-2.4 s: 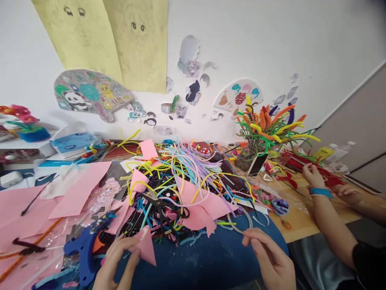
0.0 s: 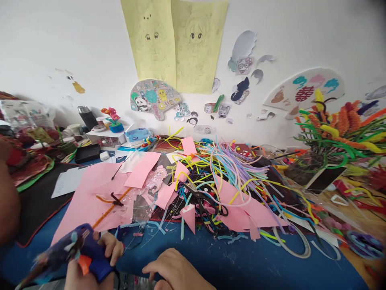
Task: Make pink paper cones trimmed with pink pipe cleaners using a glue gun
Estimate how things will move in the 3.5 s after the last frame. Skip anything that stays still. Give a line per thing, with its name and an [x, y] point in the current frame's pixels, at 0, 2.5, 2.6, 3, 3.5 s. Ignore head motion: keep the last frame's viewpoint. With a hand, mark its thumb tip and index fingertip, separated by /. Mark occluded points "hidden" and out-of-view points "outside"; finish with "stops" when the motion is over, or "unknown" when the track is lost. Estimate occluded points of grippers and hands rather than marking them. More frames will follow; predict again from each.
blue glue gun: [75, 250] hidden hidden [147, 200] [153, 201]

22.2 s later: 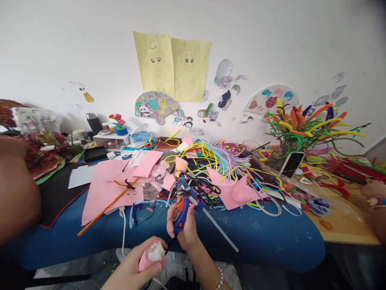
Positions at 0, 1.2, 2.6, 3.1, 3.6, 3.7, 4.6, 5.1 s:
pink paper cone: [152, 257] [110, 244] hidden [151, 224] [176, 235] [181, 237] [183, 237] [181, 240]
blue glue gun: [186, 208] [194, 204] [195, 236] [192, 239] [200, 235] [201, 232] [209, 228] [214, 226]
translucent glue stick: [221, 230] [214, 218] [234, 253] [234, 251] hidden hidden hidden hidden
left hand: [163, 262]/[166, 248] [125, 239]/[123, 229] unknown
right hand: [194, 203]/[176, 202] [203, 206]/[186, 207] [191, 251]/[178, 250] [191, 253]/[181, 252] [181, 243]/[179, 226] [181, 242]/[180, 225] unknown

